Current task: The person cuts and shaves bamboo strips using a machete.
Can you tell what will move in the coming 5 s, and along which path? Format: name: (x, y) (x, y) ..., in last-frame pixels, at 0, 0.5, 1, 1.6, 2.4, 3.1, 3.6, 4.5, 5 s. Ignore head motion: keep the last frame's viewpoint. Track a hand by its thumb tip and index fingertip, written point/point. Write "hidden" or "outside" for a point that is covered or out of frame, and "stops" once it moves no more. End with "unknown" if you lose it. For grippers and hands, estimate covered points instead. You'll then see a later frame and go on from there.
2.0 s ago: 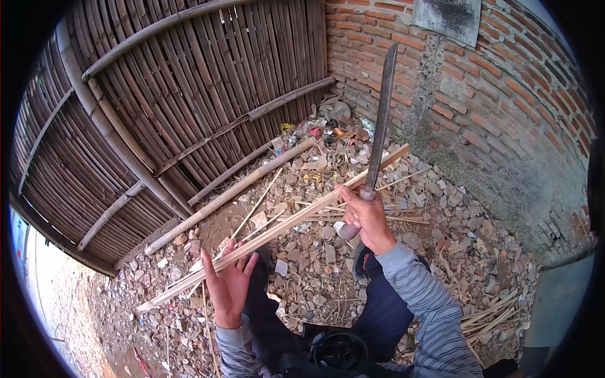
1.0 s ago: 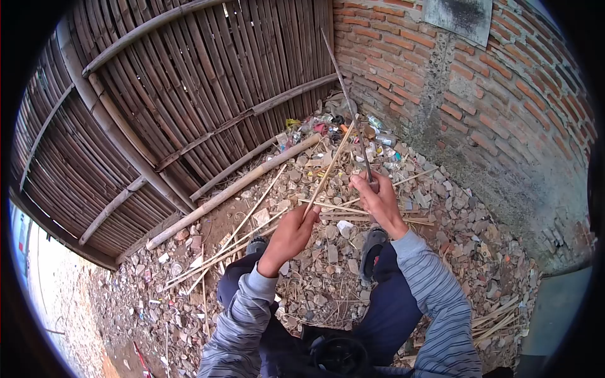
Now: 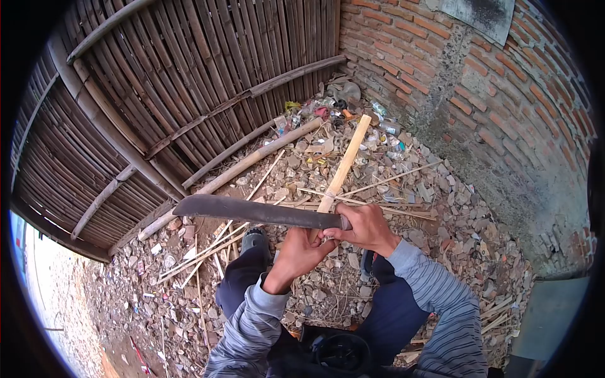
dark-bladed machete: (274, 215) (277, 210) (286, 199) (309, 166) (312, 173) (279, 212) (310, 168) (329, 149) (293, 196)
long flat bamboo strip: (325, 204) (329, 205) (324, 224) (327, 217) (329, 216) (332, 211) (325, 218) stops
left hand: (335, 242)/(329, 226) (339, 241)/(324, 237) (342, 243)/(324, 241) (342, 245)/(322, 244) (338, 238)/(324, 245) (333, 240)/(320, 241) (328, 243)/(317, 246) (335, 240)/(324, 245) (330, 231)/(329, 244)
right hand: (325, 233)/(341, 215) (329, 231)/(342, 216) (335, 224)/(347, 214) (349, 207)/(356, 200) (355, 209)/(363, 199) (340, 229)/(343, 228) (353, 210)/(354, 206) (362, 199)/(367, 196) (352, 222)/(351, 212)

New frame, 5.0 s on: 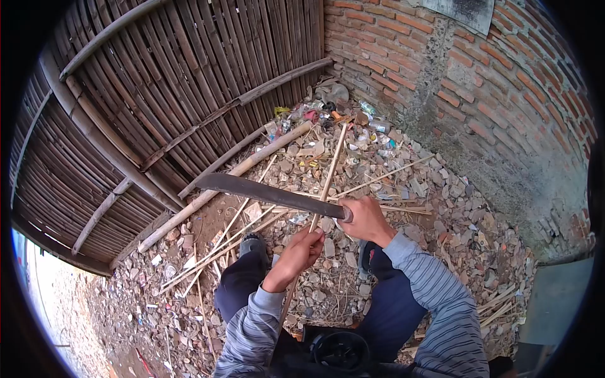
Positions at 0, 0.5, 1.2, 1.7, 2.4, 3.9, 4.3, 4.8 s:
dark-bladed machete: (282, 198) (269, 222) (267, 226) (265, 231) (271, 203) (274, 215) (287, 185) (293, 176)
long flat bamboo strip: (315, 221) (314, 234) (313, 239) (311, 243) (312, 229) (317, 211) (317, 224) (315, 221)
left hand: (319, 229)/(319, 242) (317, 241)/(314, 250) (315, 246)/(314, 248) (316, 249)/(313, 252) (316, 245)/(314, 246) (314, 235)/(317, 237) stops
right hand: (341, 219)/(340, 210) (338, 224)/(337, 217) (336, 230)/(337, 224) (333, 230)/(335, 223) (337, 220)/(338, 216) (318, 232)/(338, 226) (325, 215)/(341, 216) (330, 205)/(346, 212)

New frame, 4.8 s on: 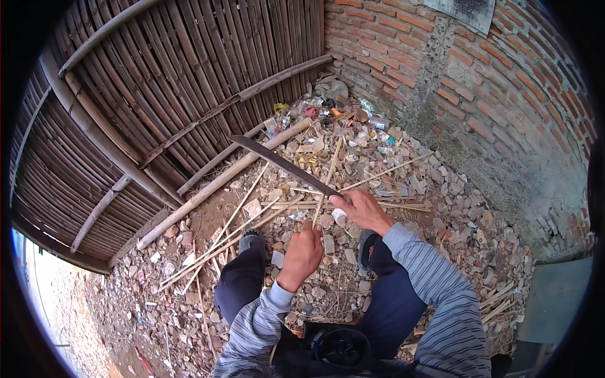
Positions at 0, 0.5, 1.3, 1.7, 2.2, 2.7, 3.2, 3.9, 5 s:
dark-bladed machete: (295, 171) (281, 203) (279, 203) (314, 151) (279, 211) (282, 212) (282, 206) (277, 206) (271, 209)
long flat bamboo strip: (317, 216) (312, 220) (314, 226) (317, 221) (315, 229) (318, 207) (314, 207) stops
right hand: (332, 200)/(347, 208) (324, 221)/(342, 217) (323, 224)/(338, 217) (343, 190)/(351, 185) (323, 225)/(335, 214) (322, 225)/(344, 221) (322, 223)/(343, 223) (315, 226)/(330, 221) (312, 226)/(329, 223)

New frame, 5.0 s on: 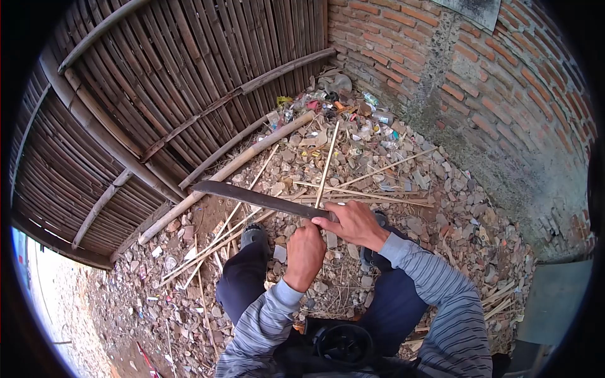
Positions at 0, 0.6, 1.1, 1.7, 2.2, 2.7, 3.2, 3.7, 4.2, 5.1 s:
dark-bladed machete: (274, 203) (286, 185) (299, 162) (313, 151) (333, 131) (301, 175) (284, 195) (281, 206) (282, 197) (281, 200)
long flat bamboo strip: (317, 204) (319, 211) (322, 213) (325, 213) (327, 216) (316, 213) (317, 213) (319, 205) (317, 214) (324, 204)
left hand: (314, 231)/(309, 227) (318, 229)/(314, 227) (320, 230)/(315, 230) (323, 231)/(318, 231) (326, 233)/(319, 235) (318, 220)/(323, 225) (319, 225)/(314, 228) stops
right hand: (316, 221)/(333, 218) (323, 208)/(340, 206) (336, 189)/(348, 192) (349, 182)/(355, 181) (363, 168)/(367, 179) (348, 207)/(353, 196) (341, 213)/(341, 212) (341, 219)/(342, 218) (342, 214)/(342, 213) (341, 221)/(341, 220)

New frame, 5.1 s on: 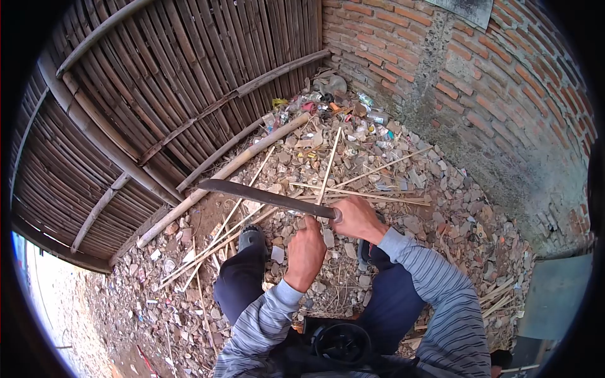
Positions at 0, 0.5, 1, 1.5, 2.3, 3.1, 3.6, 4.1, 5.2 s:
dark-bladed machete: (277, 199) (272, 206) (273, 206) (280, 198) (317, 149) (274, 214) (275, 211) (282, 197) (291, 176)
long flat bamboo strip: (319, 203) (318, 206) (318, 206) (318, 217) (318, 212) (314, 227) (316, 228) (317, 222) (317, 218)
left hand: (315, 227)/(310, 226) (316, 225)/(309, 226) (316, 227)/(310, 227) (318, 232)/(314, 229) (321, 221)/(314, 224) (335, 232)/(325, 225) (332, 237)/(322, 229) (331, 235)/(321, 231) (331, 235)/(319, 233)
right hand: (335, 219)/(336, 219) (334, 221)/(333, 218) (334, 219)/(334, 218) (339, 217)/(339, 216) (350, 195)/(358, 194) (336, 222)/(338, 219) (337, 220)/(337, 217) (339, 212)/(340, 210) (344, 204)/(344, 195)

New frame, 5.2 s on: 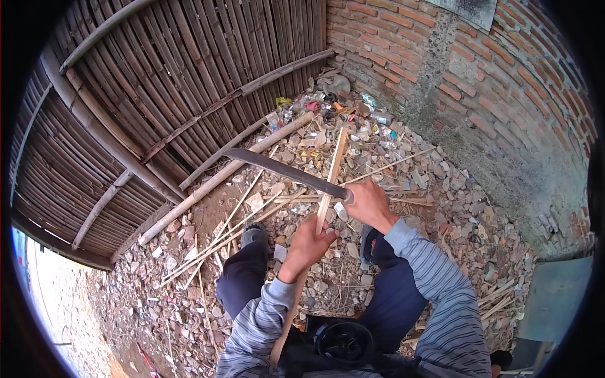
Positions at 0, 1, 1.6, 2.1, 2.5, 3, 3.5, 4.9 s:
dark-bladed machete: (296, 174) (298, 178) (335, 153) (347, 152) (345, 147) (346, 163) (324, 193) (308, 248)
long flat bamboo strip: (321, 216) (322, 223) (312, 242) (311, 266) (257, 229) (246, 239) (242, 249) (245, 263)
left hand: (336, 233)/(324, 231) (330, 228)/(322, 223) (319, 242)/(314, 238) (315, 270)/(313, 265) (292, 208)/(285, 206) (283, 230)/(281, 224) (277, 232)/(275, 229) (284, 242)/(283, 237)
right hand: (348, 202)/(348, 193) (346, 210)/(350, 207) (357, 195)/(370, 198) (366, 195)/(376, 197) (362, 192)/(372, 195) (358, 206)/(366, 210) (334, 228)/(344, 233) (315, 257)/(317, 271)

